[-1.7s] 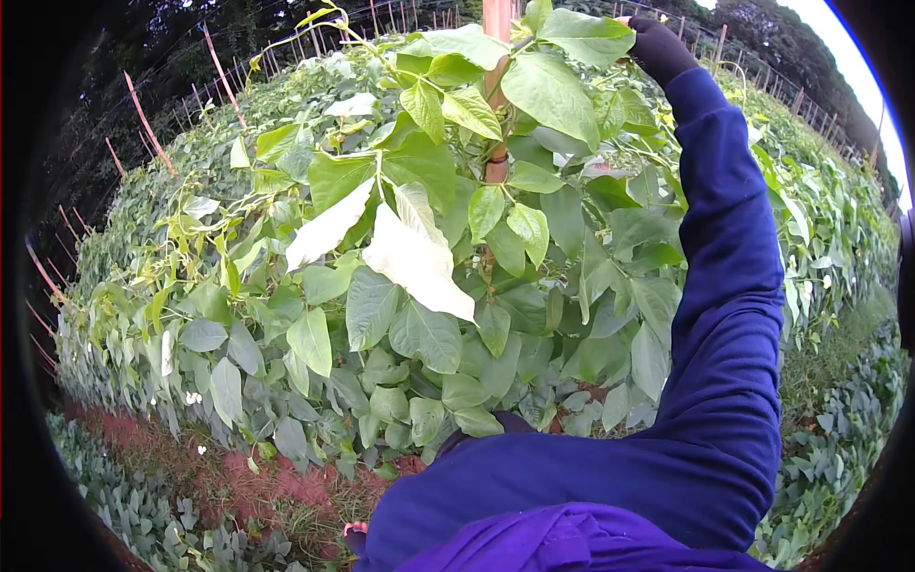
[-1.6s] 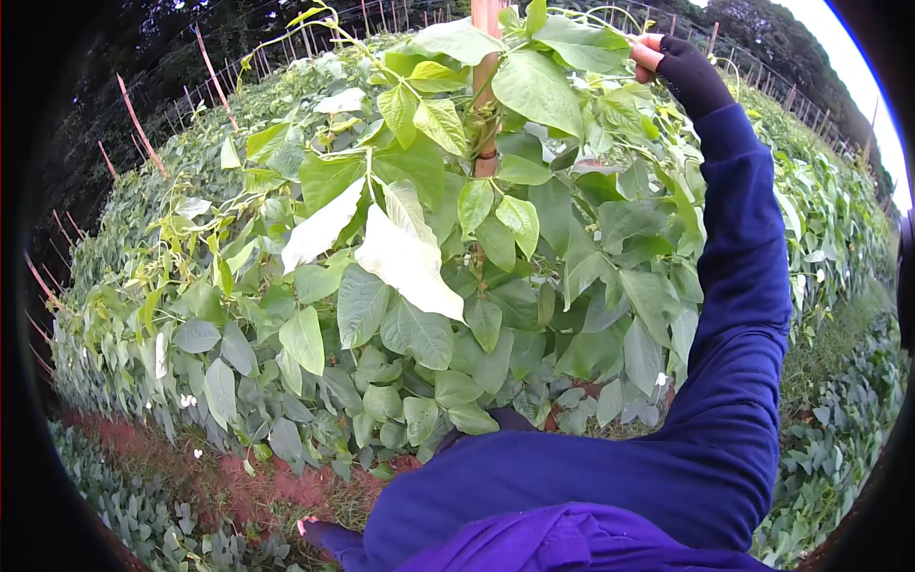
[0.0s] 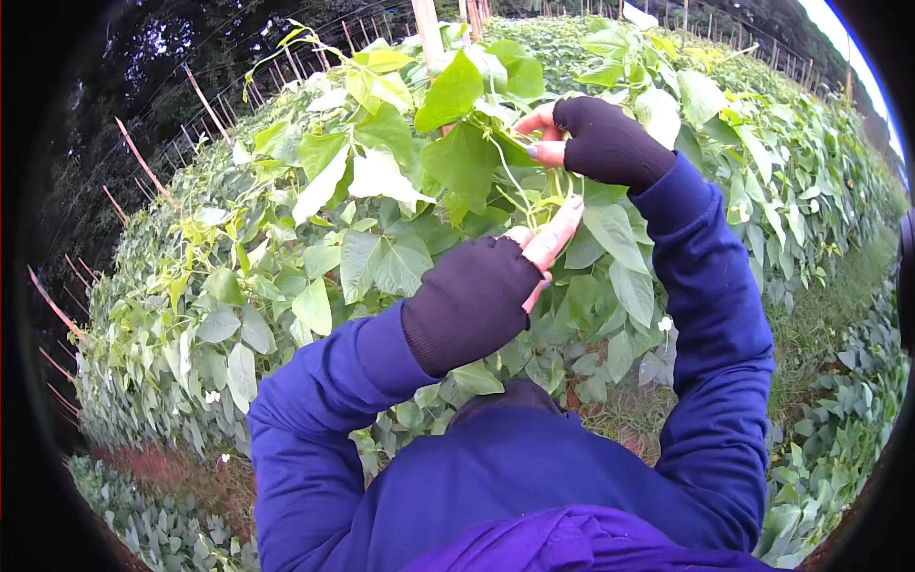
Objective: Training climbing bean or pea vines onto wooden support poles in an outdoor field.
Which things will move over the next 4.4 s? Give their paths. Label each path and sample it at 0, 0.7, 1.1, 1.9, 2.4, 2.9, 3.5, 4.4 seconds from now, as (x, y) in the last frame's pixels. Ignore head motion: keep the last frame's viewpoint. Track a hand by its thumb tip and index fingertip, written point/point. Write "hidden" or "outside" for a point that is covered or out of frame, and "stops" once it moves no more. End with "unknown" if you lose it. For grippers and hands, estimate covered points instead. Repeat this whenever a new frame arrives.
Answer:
long bean vine shoot: (303, 40) (303, 40) (303, 40) (315, 28) (298, 56) (306, 58) (271, 67) (282, 52)
bean vine with small yellowish leaves: (543, 193) (552, 162) stops
left hand: (541, 281)/(571, 214) (483, 116)/(479, 93) (443, 150)/(443, 123) (258, 148)/(261, 130) (297, 90)/(299, 88) (293, 86)/(303, 90) (243, 55)/(243, 57) (209, 115)/(216, 101)
right hand: (538, 154)/(532, 130) outside outside (255, 7)/(262, 11) (261, 51)/(269, 55) (298, 36)/(304, 28) (434, 32)/(436, 5) (631, 420)/(625, 422)

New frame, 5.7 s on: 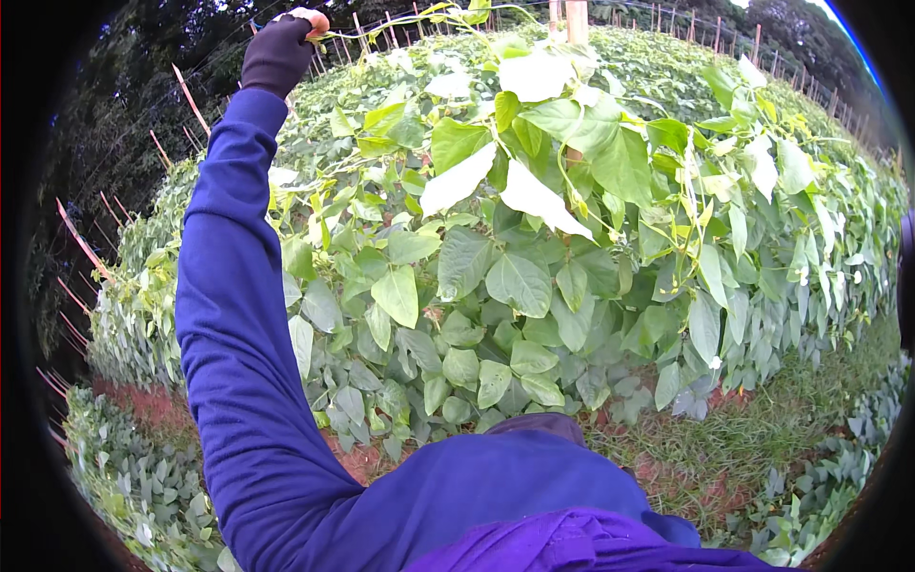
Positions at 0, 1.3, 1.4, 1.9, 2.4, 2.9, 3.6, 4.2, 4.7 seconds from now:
long bean vine shoot: (400, 20) (396, 23) (396, 23) (396, 23) (396, 23) (396, 23) (392, 28) (396, 34) (392, 47)
leafy bean vine shoot: (569, 179) (548, 172) (557, 158) (533, 116) (504, 69) (509, 57) (514, 47) (495, 59) (502, 59)
left hand: (297, 36)/(309, 22) (535, 136)/(544, 122) (541, 148)/(544, 140) (476, 185)/(505, 179) (473, 236)/(497, 224) (421, 297)/(438, 280) (410, 71)/(405, 56) (419, 58)/(433, 55) (416, 58)/(433, 62)
right hand: (598, 479)/(601, 476) (584, 429)/(578, 424) (592, 425)/(580, 414) (551, 94)/(541, 84) outside outside outside (493, 6)/outside (502, 39)/(494, 20)

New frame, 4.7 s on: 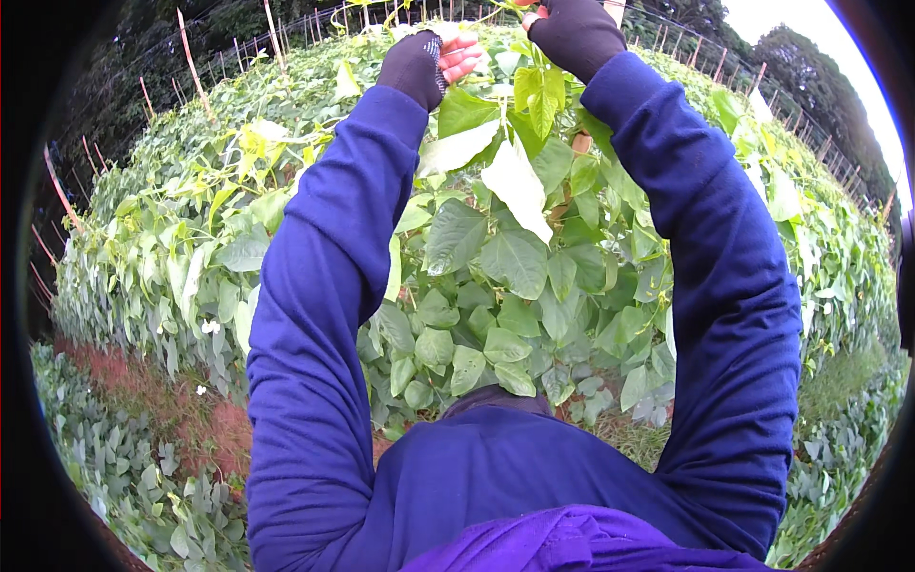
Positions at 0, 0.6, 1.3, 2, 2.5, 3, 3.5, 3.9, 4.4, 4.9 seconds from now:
long bean vine shoot: (422, 11) (428, 18) hidden hidden (418, 17) outside outside (616, 27) (654, 26) (654, 26)
leafy bean vine shoot: (535, 40) (539, 47) (535, 68) (532, 49) (544, 63) stops
left hand: (449, 23)/(463, 32) (444, 21)/(451, 21) (400, 12)/(398, 5) (348, 211)/(351, 198) (324, 135)/(342, 113) (451, 6)/(457, 11) outside (524, 1)/outside (671, 216)/(665, 192) (676, 262)/(674, 222)
right hand: (541, 21)/(535, 3) (532, 32)/(533, 27) outside outside (738, 131)/(737, 119) (751, 232)/(746, 219) (735, 253)/(731, 242) (724, 178)/(715, 160) (704, 221)/(693, 217) (679, 195)/(661, 188)

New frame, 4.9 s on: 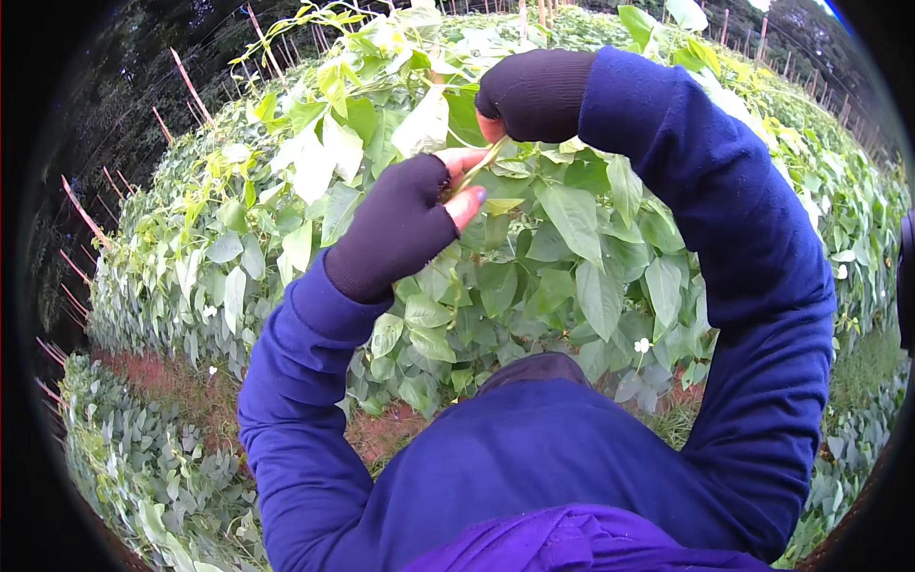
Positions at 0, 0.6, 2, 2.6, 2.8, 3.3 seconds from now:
bean vine with small yellowish leaves: (483, 160) (540, 4) (569, 3) outside outside outside
left hand: (480, 198)/(488, 156) outside (484, 37)/(501, 22) outside outside outside
right hand: (511, 126)/(491, 125) outside outside outside (485, 4)/outside (630, 289)/(625, 280)

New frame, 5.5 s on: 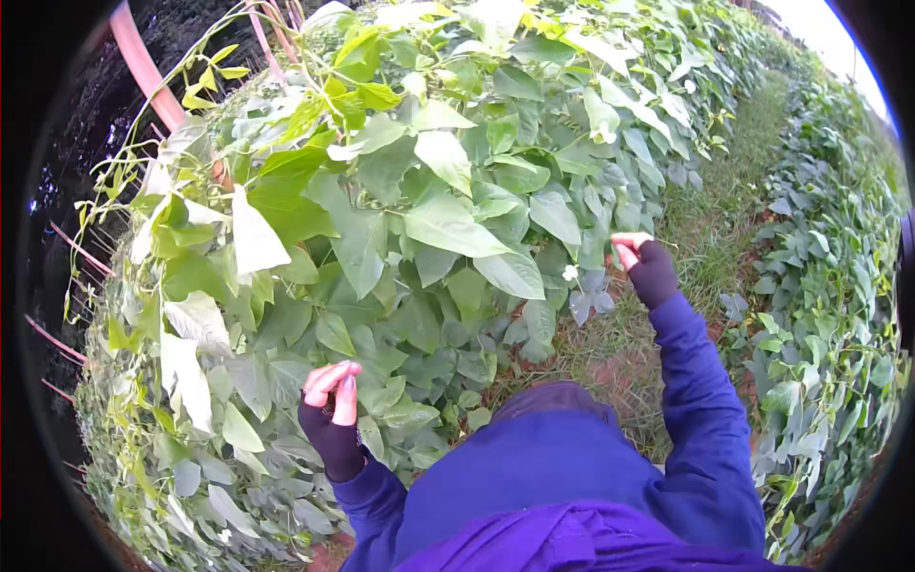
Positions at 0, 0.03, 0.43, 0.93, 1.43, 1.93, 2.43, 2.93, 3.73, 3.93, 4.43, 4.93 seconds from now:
left hand: (348, 380)/(345, 367) (355, 382)/(353, 369) (368, 450)/(365, 441) (471, 422)/(463, 416) (537, 427)/(528, 420) (571, 464)/(571, 462) (563, 459)/(566, 458) (582, 458)/(578, 454) (611, 451)/(609, 451) (601, 465)/(599, 465) (584, 499)/(580, 500) (552, 549)/(549, 549)
right hand: (628, 259)/(624, 251) (619, 224)/(613, 214) outside outside outside outside outside outside (187, 14)/(180, 17) (291, 374)/(265, 390) outside outside

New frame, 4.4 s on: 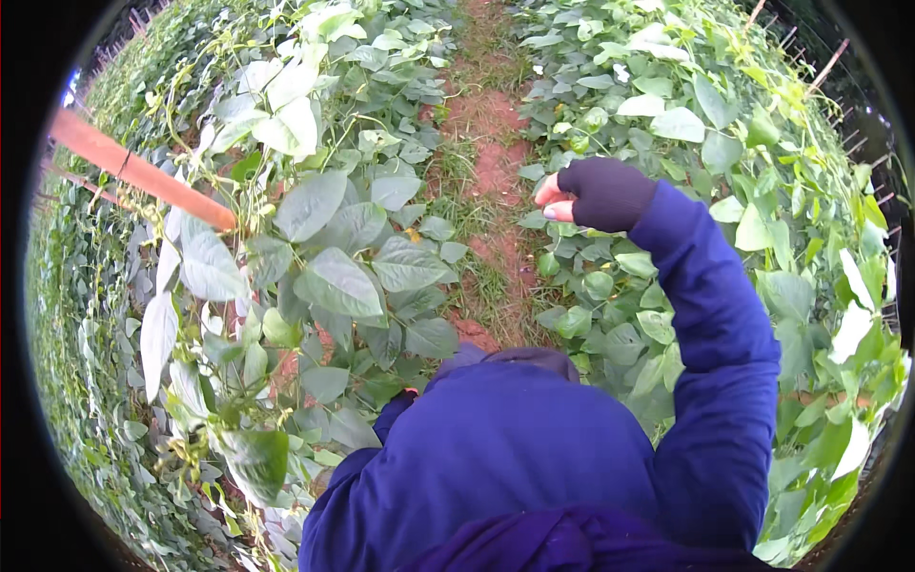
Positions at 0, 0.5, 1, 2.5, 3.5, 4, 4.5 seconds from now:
thin bean vine with curled tip: (450, 100) (450, 100) (440, 107) (361, 4) (296, 51) (285, 41) (303, 8)
left hand: (410, 382)/(412, 378) (396, 325)/(397, 322) (401, 208)/(399, 210) outside (286, 26)/(285, 29) (275, 31)/(273, 34) (272, 3)/(271, 7)
right hand: (554, 215)/(546, 203) (472, 148)/(466, 152) (452, 96)/(441, 111) (340, 44)/(333, 50) (327, 86)/(322, 92) (332, 69)/(326, 72) (410, 51)/(404, 53)

